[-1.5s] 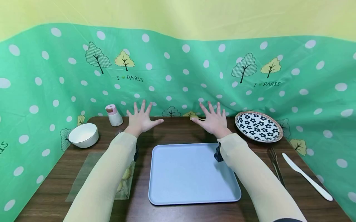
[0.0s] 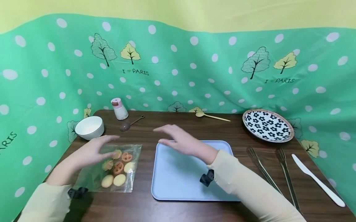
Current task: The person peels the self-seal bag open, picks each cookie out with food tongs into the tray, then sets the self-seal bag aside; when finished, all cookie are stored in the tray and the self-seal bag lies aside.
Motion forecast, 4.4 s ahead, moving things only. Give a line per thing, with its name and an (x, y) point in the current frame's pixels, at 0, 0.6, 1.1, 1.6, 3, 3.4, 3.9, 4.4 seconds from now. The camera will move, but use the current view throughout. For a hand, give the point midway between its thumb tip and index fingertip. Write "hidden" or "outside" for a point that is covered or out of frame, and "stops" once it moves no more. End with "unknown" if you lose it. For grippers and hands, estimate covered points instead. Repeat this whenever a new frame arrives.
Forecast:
left hand: (122, 146) (100, 172) (105, 172) stops
right hand: (162, 136) (131, 187) (131, 191) (128, 190) (143, 185) (138, 172) (146, 170) (141, 154)

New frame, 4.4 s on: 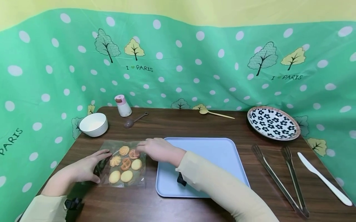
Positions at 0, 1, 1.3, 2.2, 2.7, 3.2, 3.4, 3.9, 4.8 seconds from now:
left hand: (111, 169) (111, 169) (111, 169) (112, 161) stops
right hand: (146, 151) (158, 151) (156, 160) (156, 172) (155, 172) (155, 172) (154, 172) (166, 169) (294, 173)

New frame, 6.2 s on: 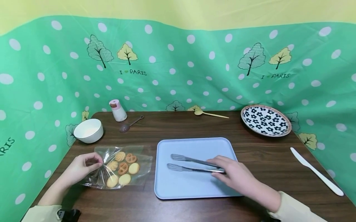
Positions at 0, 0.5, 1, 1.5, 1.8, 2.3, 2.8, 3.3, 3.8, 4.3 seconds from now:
metal food tongs: (199, 166) (169, 162) (159, 163) (156, 164) (160, 162) (180, 154) (194, 152) (186, 154) (164, 161) (152, 159)
round pale yellow cookie: (133, 168) (133, 168) (133, 168) (134, 167) (137, 165) (156, 153) (172, 151) stops
right hand: (215, 168) (184, 162) (173, 163) (171, 165) (175, 163) (195, 156) (209, 155) (202, 156) (178, 161) (166, 160)

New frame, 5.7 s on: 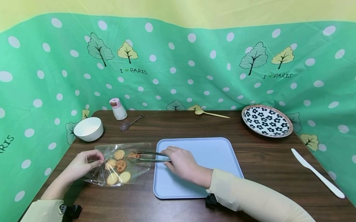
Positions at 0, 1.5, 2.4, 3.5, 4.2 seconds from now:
metal food tongs: (153, 157) (163, 157) (164, 155) (164, 154) (206, 152)
brown pretzel-shaped cookie: (133, 155) (142, 156) (143, 154) (144, 154) (183, 148)
right hand: (167, 159) (176, 159) (178, 157) (179, 156) (220, 156)

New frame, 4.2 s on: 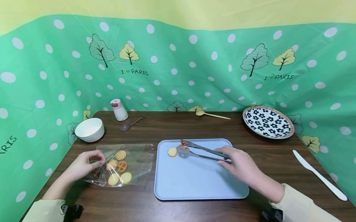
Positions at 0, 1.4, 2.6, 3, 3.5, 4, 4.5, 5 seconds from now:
metal food tongs: (207, 153) (161, 160) (143, 161) (150, 159) (178, 156) (218, 152) (234, 157) (214, 153)
brown pretzel-shaped cookie: (184, 149) hidden (191, 151) stops
brown pretzel-shaped cookie: (122, 166) (122, 166) (122, 165) (129, 164) (155, 155) (193, 146) (210, 149) (208, 150)
right hand: (221, 157) (174, 161) (157, 160) (165, 159) (194, 158) (234, 157) (251, 161) (230, 159)

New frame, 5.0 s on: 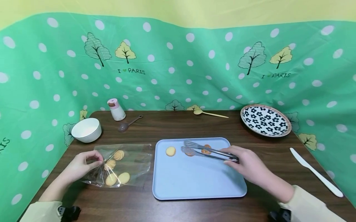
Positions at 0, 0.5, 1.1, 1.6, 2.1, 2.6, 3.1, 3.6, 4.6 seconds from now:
metal food tongs: (212, 152) (169, 161) (148, 168) (150, 165) (150, 164) (172, 158) (193, 161) (189, 163) (141, 169)
round pale yellow cookie: (124, 178) (124, 178) (124, 178) (128, 170) (128, 170) (148, 161) (169, 164) (172, 165) hidden
right hand: (228, 158) (185, 162) (164, 167) (165, 164) (166, 163) (188, 158) (210, 162) (205, 164) (158, 167)

